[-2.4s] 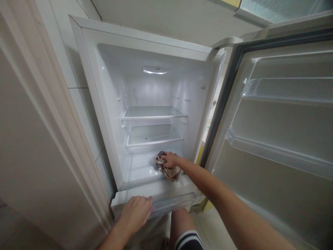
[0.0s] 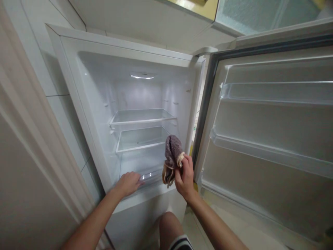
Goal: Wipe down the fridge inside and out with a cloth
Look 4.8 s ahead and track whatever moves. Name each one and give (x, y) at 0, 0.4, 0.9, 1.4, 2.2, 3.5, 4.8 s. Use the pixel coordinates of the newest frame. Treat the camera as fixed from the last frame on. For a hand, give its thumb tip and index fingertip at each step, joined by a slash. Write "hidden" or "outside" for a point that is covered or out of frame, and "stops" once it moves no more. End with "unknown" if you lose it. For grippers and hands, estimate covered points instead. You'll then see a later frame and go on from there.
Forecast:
brown and cream patterned cloth: (172, 160) (155, 181) (163, 173) (150, 179) (156, 174) (139, 131) (150, 130)
clear plastic fridge drawer: (142, 170) (146, 162) (145, 156) stops
left hand: (142, 182)/(137, 183) (139, 175)/(137, 173) (138, 169)/(138, 166) (137, 204)/(139, 194) (138, 206)/(138, 194) (138, 214)/(142, 187) (140, 213)/(140, 191)
right hand: (175, 168)/(171, 162) (147, 196)/(146, 184) (160, 184)/(159, 172) (144, 192)/(143, 179) (153, 183)/(151, 175) (128, 134)/(130, 130) (138, 129)/(139, 127)

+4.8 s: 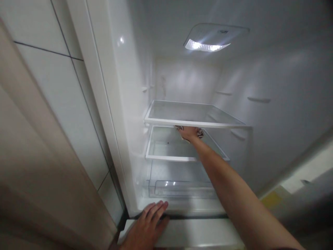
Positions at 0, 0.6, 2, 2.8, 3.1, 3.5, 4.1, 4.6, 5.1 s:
brown and cream patterned cloth: (189, 133) (158, 137) (198, 125) (206, 127) (208, 129) (222, 150) (222, 153) (166, 148) (207, 142)
left hand: outside/(167, 218) outside/(168, 219) (164, 221)/(167, 213) (164, 223)/(168, 216) (162, 241)/(168, 218) (163, 244)/(169, 220) (161, 240)/(169, 220) (162, 249)/(169, 219) (162, 249)/(169, 217)
right hand: (174, 128)/(174, 126) (158, 129)/(156, 124) (197, 119)/(202, 113) (196, 121)/(199, 113) (203, 123)/(211, 116) (221, 143)/(231, 132) (214, 142)/(216, 137) (148, 147)/(147, 141) (194, 138)/(194, 129)

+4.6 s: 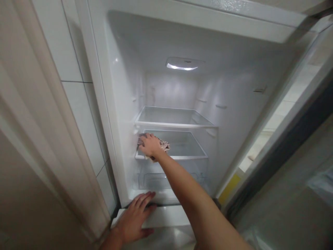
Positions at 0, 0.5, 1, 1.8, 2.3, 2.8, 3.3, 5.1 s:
brown and cream patterned cloth: (155, 147) (189, 141) (152, 137) (173, 151) (164, 135) (166, 151) (180, 136) (161, 129)
left hand: (150, 231)/(156, 206) (150, 232)/(157, 205) (148, 234)/(156, 206) (149, 228)/(157, 207) (149, 230)/(156, 206) (151, 226)/(157, 206) (151, 215)/(156, 205) (150, 229)/(155, 205)
right hand: (138, 145)/(138, 140) (179, 138)/(179, 130) (140, 138)/(141, 131) (161, 149)/(161, 140) (152, 132)/(154, 128) (157, 150)/(154, 139) (169, 132)/(171, 129) (154, 131)/(152, 127)

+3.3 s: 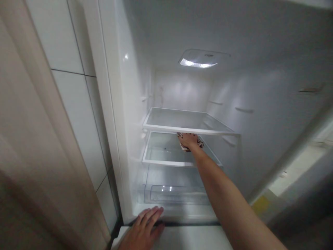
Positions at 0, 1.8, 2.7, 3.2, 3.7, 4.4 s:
brown and cream patterned cloth: (190, 142) (169, 133) (165, 159) (198, 143) (161, 146) (191, 143)
left hand: (156, 235)/(163, 223) outside/(162, 224) (157, 247)/(165, 224) outside/(165, 216) stops
right hand: (178, 136)/(180, 133) (162, 134)/(160, 130) (154, 161)/(152, 152) (185, 140)/(186, 135) (149, 148)/(149, 140) (178, 141)/(180, 136)

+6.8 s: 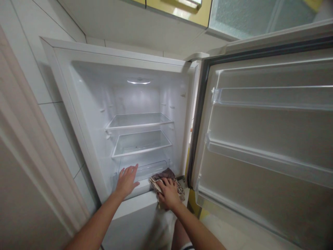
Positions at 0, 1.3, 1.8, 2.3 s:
brown and cream patterned cloth: (166, 185) (172, 198) (169, 190) (169, 189)
clear plastic fridge drawer: (143, 162) (145, 178) (142, 151) (142, 141)
left hand: (134, 181)/(137, 166) (134, 205)/(138, 192) (135, 171)/(138, 161) (137, 155)/(139, 145)
right hand: (159, 193)/(156, 183) (164, 205)/(165, 203) (161, 200)/(159, 190) (160, 200)/(159, 191)

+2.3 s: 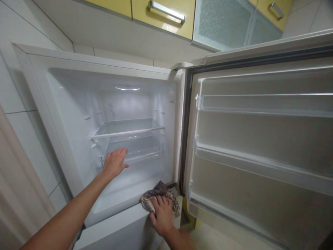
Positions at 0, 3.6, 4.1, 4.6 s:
brown and cream patterned cloth: (160, 199) hidden (122, 194) hidden
left hand: (126, 163)/(127, 153) (114, 217)/(122, 199) (112, 216)/(117, 207) unknown

